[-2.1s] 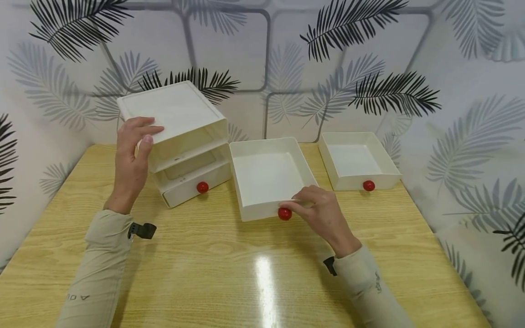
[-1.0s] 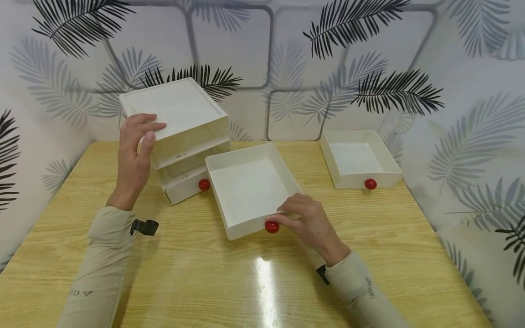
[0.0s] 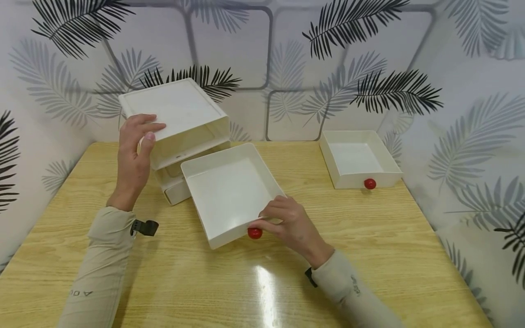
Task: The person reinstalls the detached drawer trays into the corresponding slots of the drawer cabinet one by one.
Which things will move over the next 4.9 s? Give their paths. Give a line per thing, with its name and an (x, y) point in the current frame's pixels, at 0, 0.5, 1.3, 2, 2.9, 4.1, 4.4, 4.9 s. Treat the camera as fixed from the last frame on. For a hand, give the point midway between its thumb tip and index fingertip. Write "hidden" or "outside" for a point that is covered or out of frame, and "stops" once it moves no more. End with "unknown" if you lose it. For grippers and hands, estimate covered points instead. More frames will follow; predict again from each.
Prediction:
white drawer tray with red knob: (234, 194) (223, 196) (214, 199) (211, 200) (208, 196) (208, 192) stops
right hand: (258, 223) (250, 225) (243, 227) (241, 227) (239, 219) (246, 192) stops

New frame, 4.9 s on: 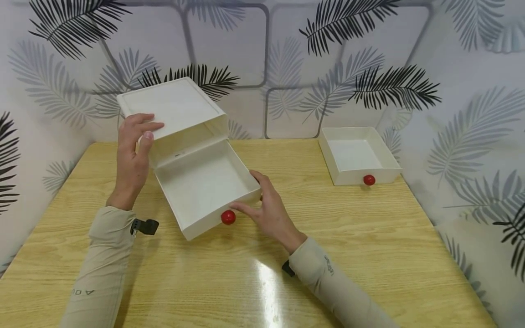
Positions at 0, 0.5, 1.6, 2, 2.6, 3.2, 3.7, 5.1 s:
white drawer tray with red knob: (207, 189) (206, 187) (205, 182) (206, 181) (205, 180) (203, 178) (202, 177) (198, 172)
right hand: (244, 185) (244, 183) (247, 178) (247, 178) (245, 176) (243, 172) (241, 171) (237, 165)

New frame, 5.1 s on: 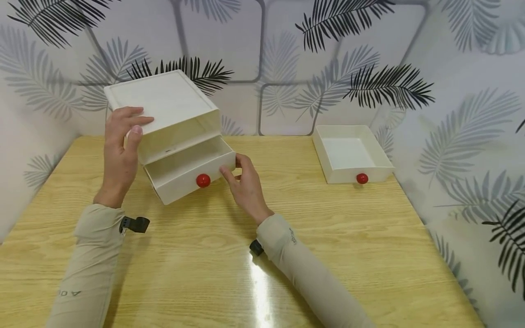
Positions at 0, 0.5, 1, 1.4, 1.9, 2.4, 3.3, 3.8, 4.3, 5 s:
white drawer tray with red knob: (190, 169) (188, 167) (188, 167) (188, 166) (187, 164) (185, 162) (185, 161) (185, 159) (185, 163) (185, 164)
right hand: (230, 163) (227, 160) (225, 159) (224, 157) (223, 155) (220, 154) (220, 154) (220, 154) (221, 157) (220, 158)

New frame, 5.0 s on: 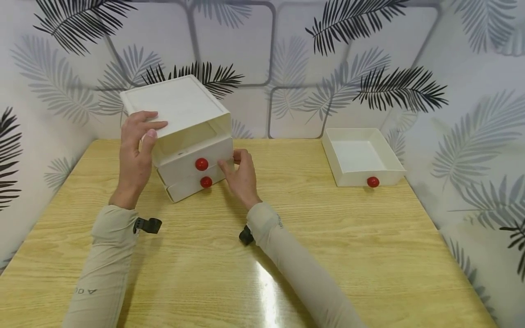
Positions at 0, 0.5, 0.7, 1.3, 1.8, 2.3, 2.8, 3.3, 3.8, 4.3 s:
right hand: (229, 158) (243, 163) (251, 164) (283, 161) (308, 160) (327, 161) (347, 163) (363, 168) (361, 173) (356, 180)

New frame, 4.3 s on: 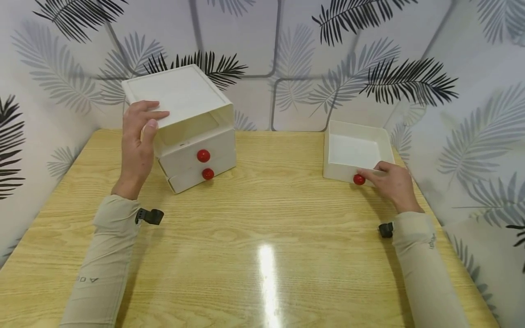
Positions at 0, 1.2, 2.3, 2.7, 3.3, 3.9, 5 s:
white drawer tray with red knob: (358, 153) (331, 156) (295, 146) (284, 148) (281, 149) (269, 155) (237, 163)
right hand: (360, 175) (332, 176) (310, 174) (301, 177) (301, 182) (293, 188) (269, 196)

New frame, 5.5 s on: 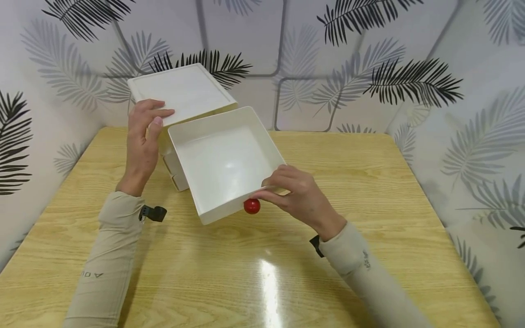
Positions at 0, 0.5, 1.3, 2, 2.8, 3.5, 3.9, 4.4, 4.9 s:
white drawer tray with red knob: (227, 163) (218, 165) (212, 160) (212, 157) (212, 152) (210, 147) (209, 146) (206, 143) (204, 141)
right hand: (261, 195) (255, 196) (250, 186) (249, 171) (251, 152) (251, 144) (249, 141) (246, 136) (244, 133)

